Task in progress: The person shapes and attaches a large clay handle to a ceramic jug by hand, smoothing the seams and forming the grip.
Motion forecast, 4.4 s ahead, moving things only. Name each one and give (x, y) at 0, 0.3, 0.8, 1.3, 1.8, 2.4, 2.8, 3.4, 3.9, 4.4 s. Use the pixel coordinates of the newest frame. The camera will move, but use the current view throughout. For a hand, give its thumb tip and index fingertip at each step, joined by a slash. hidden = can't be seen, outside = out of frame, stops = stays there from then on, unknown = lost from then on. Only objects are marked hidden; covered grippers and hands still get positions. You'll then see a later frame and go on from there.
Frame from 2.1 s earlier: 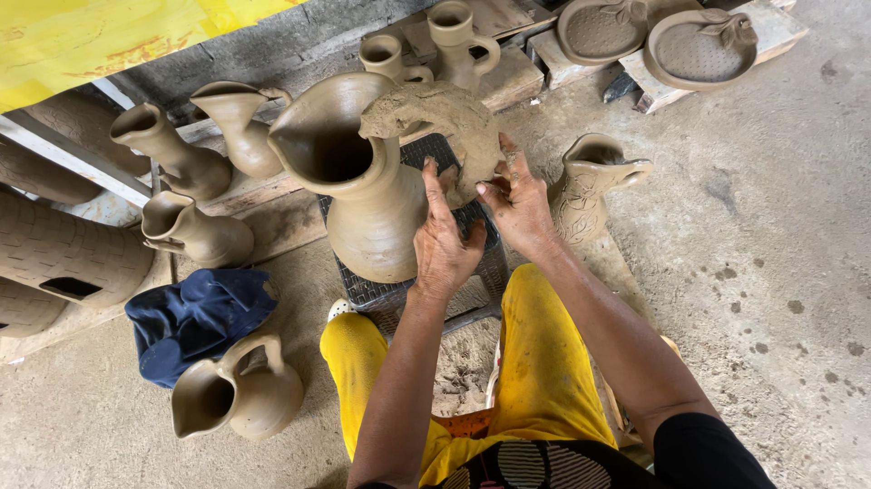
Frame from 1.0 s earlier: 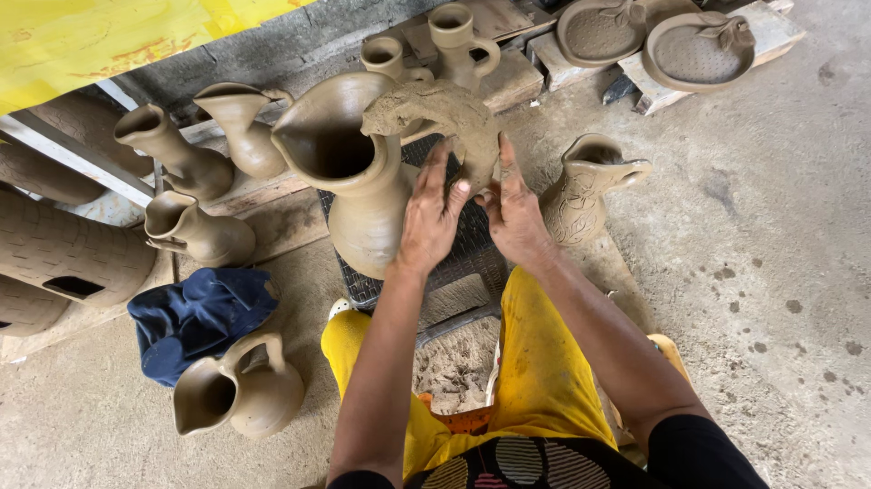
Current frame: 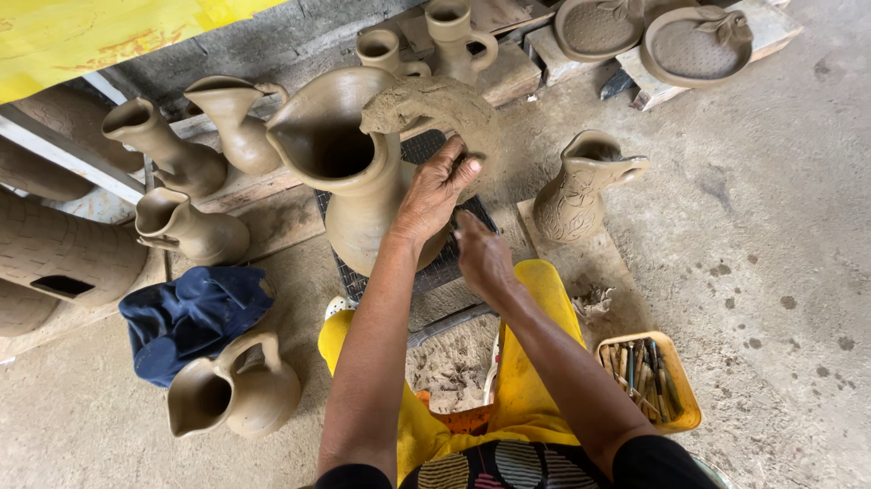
left hand: (481, 160)/(465, 134) (480, 167)/(459, 132) (479, 168)/(462, 140) (459, 165)/(454, 135) (470, 178)/(463, 142) (469, 173)/(465, 145) (459, 166)/(464, 146) (433, 238)/(428, 209) (439, 328)/(444, 320) (425, 309)/(405, 298)
right hand: (470, 230)/(465, 217) (495, 210)/(510, 164) (452, 228)/(486, 190) (484, 221)/(476, 215) (504, 182)/(501, 169) (479, 193)/(482, 164) (482, 196)/(484, 150) (496, 217)/(495, 192) (496, 232)/(487, 215) (453, 191)/(442, 174)

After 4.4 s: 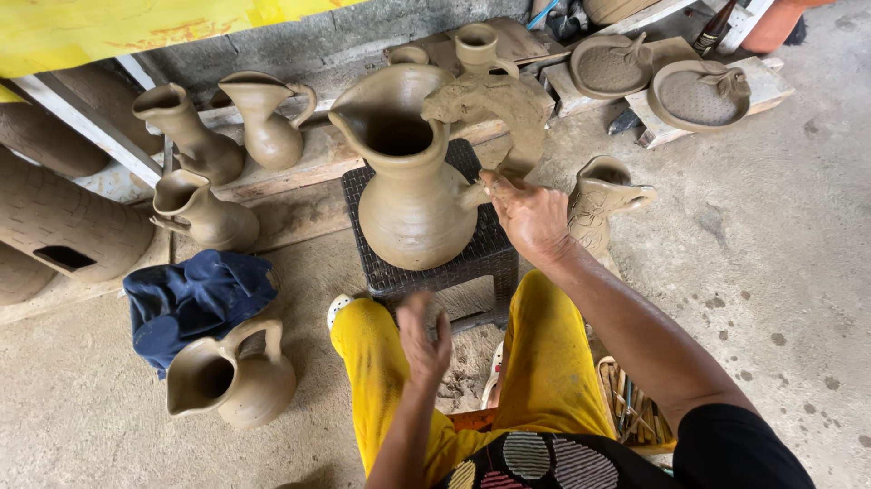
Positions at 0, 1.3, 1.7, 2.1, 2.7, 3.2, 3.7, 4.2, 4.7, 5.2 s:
left hand: (444, 305)/(427, 292) (449, 230)/(368, 197) stops
right hand: (491, 190)/(483, 173) (468, 218)/(473, 177) (477, 239)/(465, 208) (479, 204)/(547, 156) (563, 159)/(548, 104) (552, 175)/(552, 120) (520, 189)/(542, 161) (481, 224)/(489, 207) (536, 190)/(555, 129) (492, 238)/(492, 230)

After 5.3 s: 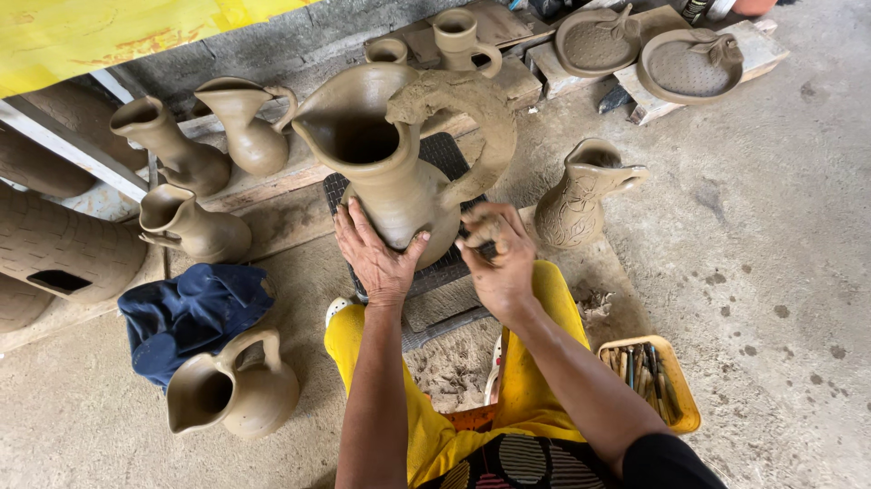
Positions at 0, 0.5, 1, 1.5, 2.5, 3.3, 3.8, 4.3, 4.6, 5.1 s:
left hand: (432, 235)/(349, 203) (324, 201)/(280, 171) (417, 123)/(410, 88) stops
right hand: (462, 237)/(468, 223) (425, 189)/(449, 135) (420, 192)/(442, 124) (419, 196)/(421, 128) (424, 184)/(432, 118) (419, 199)/(442, 121) (419, 205)/(419, 132) (422, 190)/(451, 119) (426, 192)/(434, 122) (438, 198)/(426, 128)

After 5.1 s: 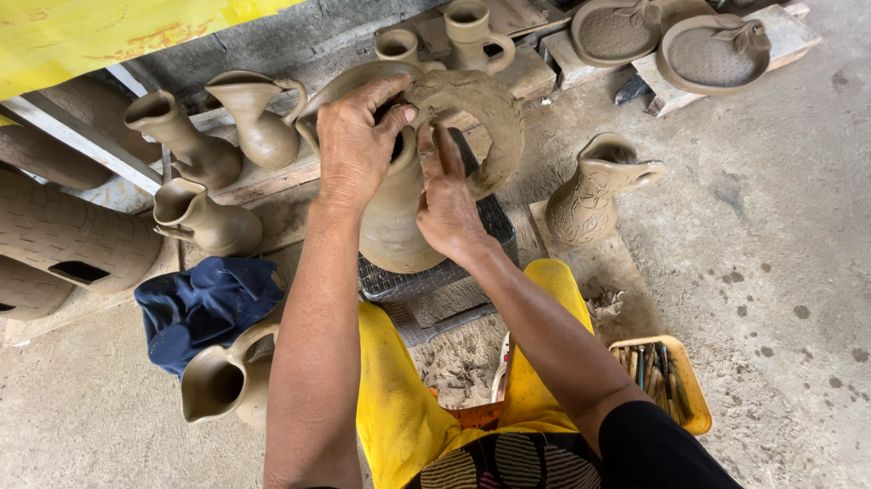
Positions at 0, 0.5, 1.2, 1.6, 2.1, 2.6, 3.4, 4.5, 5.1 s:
large clay jug with thick handle: (400, 171) (395, 170) (393, 172) (399, 175) (400, 176) (396, 176) (395, 170) (386, 174) (366, 184)
left hand: (415, 115)/(406, 80) (425, 145)/(408, 111) (480, 144)/(443, 98) (502, 96)/(421, 17) (451, 65)/(390, 8) (479, 72)/outside (367, 76)/(344, 13) (368, 88)/(340, 28) (426, 275)/(323, 196)
right hand: (441, 194)/(428, 122) (535, 144)/(547, 102) (508, 132)/(527, 72) (486, 151)/(513, 92) (481, 151)/(512, 86) (477, 153)/(514, 87) (486, 153)/(521, 96) (398, 124)/(433, 55) (451, 259)/(431, 258)

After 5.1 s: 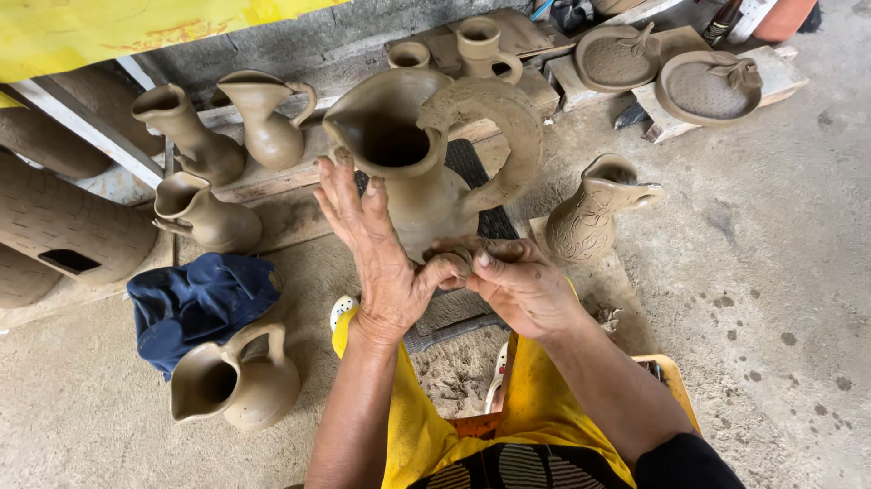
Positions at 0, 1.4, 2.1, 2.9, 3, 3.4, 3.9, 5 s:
left hand: (461, 266)/(371, 180) (422, 305)/(395, 277) (411, 296)/(387, 270) (485, 137)/(503, 74) (479, 114)/(505, 70) (469, 105)/(502, 73) (477, 101)/(511, 60) (535, 224)/(483, 135)
right hand: (483, 252)/(463, 250) (503, 253)/(490, 211) (519, 168)/(552, 135) (520, 157)/(532, 99) (520, 155)/(533, 97) (520, 155)/(535, 98) (528, 150)/(535, 100) (526, 148)/(531, 95)

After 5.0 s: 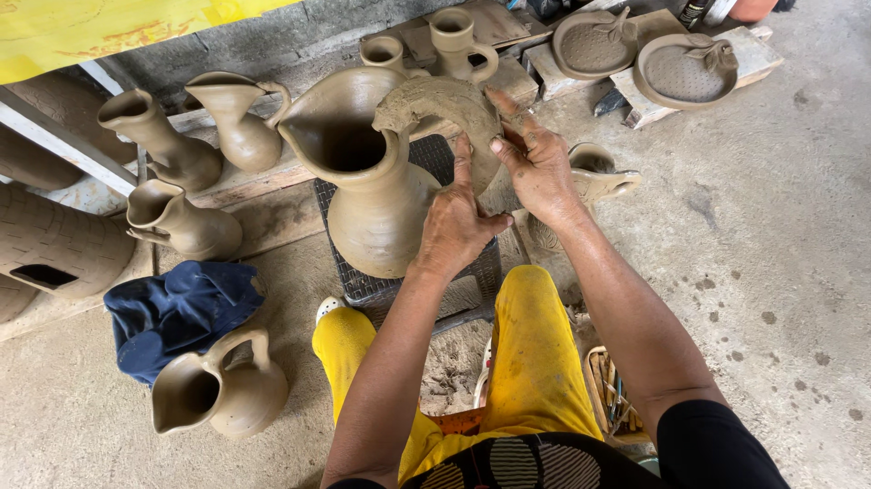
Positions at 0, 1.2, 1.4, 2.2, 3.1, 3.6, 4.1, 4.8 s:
left hand: (507, 222)/(450, 134) (500, 209)/(450, 165) (506, 208)/(459, 160) (515, 191)/(446, 134) (496, 181)/(455, 123) (512, 195)/(447, 149) (505, 179)/(449, 128) (442, 96)/(451, 61)
right hand: (493, 146)/(493, 93) (491, 144)/(492, 93) (490, 144)/(492, 93) (488, 146)/(491, 93) (489, 144)/(490, 92) (489, 145)/(492, 93) (493, 147)/(495, 94) (438, 183)/(451, 140)

